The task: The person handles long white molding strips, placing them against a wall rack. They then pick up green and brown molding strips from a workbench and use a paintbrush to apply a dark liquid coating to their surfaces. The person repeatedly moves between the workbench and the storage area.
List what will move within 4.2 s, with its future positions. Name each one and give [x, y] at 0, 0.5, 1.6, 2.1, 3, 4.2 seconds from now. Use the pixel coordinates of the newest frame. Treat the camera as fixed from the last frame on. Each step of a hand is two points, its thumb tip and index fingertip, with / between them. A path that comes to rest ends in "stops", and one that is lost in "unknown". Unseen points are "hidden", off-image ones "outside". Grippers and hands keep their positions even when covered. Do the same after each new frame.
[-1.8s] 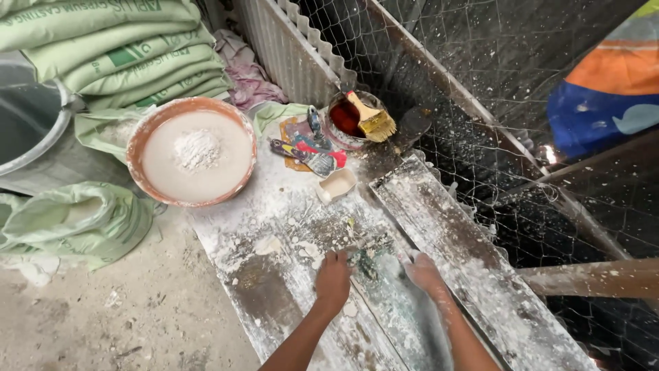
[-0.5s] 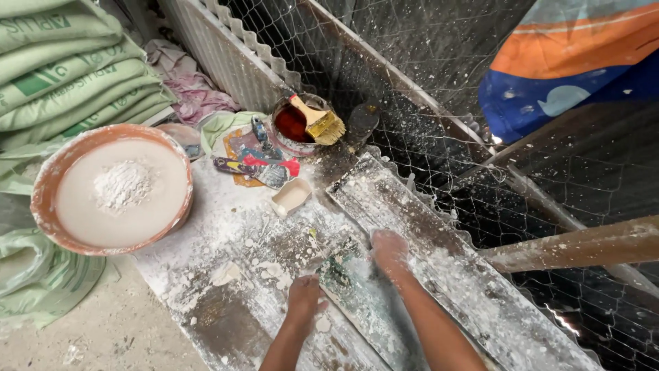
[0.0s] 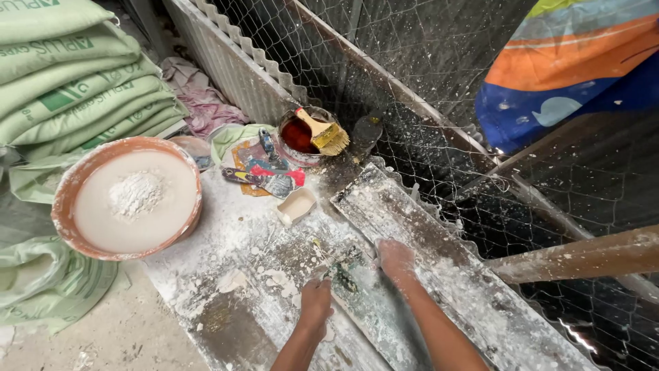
long green mold with plaster-dusted back: [379, 314] outside outside outside outside outside
left hand: [327, 279]/[323, 282] [315, 287]/[317, 287] [300, 268]/[307, 271] outside outside outside
right hand: [375, 259]/[382, 255] outside outside outside outside outside

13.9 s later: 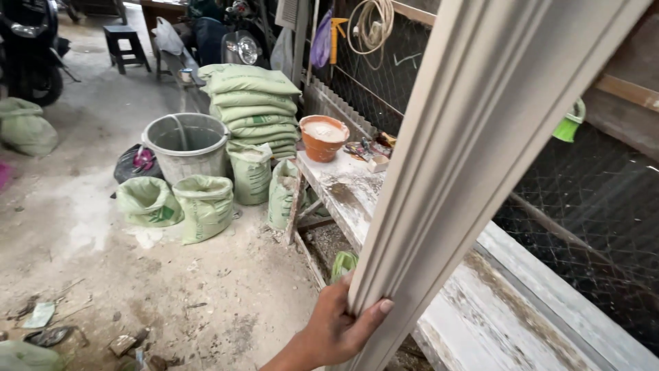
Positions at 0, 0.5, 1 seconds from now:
long white plaster molding strip: [463, 165] [230, 107] [58, 84]
left hand: [386, 305]/[387, 282] [192, 204]/[188, 175] outside

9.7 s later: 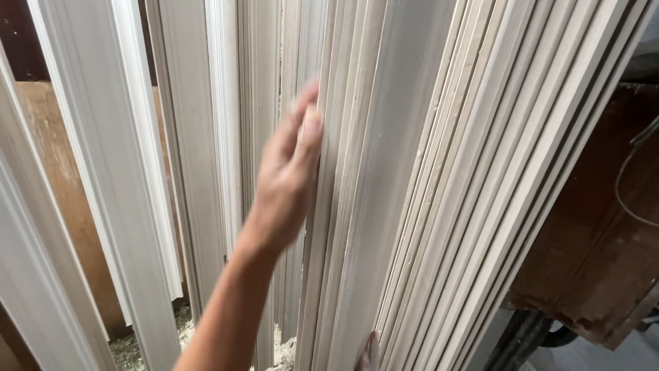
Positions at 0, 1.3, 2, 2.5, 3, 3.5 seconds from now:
long white plaster molding strip: [366, 175] [316, 255] hidden hidden hidden hidden
left hand: [315, 127]/[309, 87] outside/[272, 351] unknown

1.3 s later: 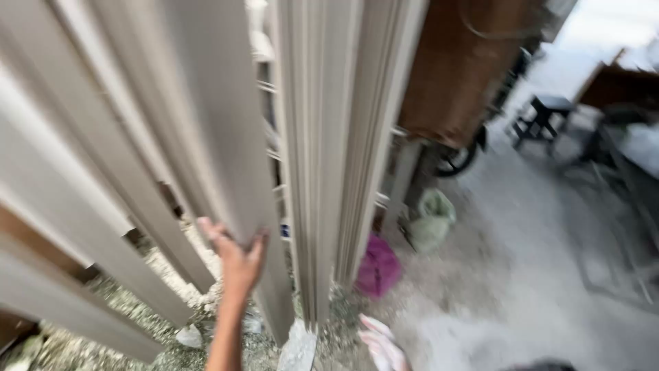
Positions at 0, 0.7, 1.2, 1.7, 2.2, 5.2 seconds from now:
left hand: [260, 232]/[195, 220] outside outside unknown
right hand: [377, 339]/[367, 322] outside unknown

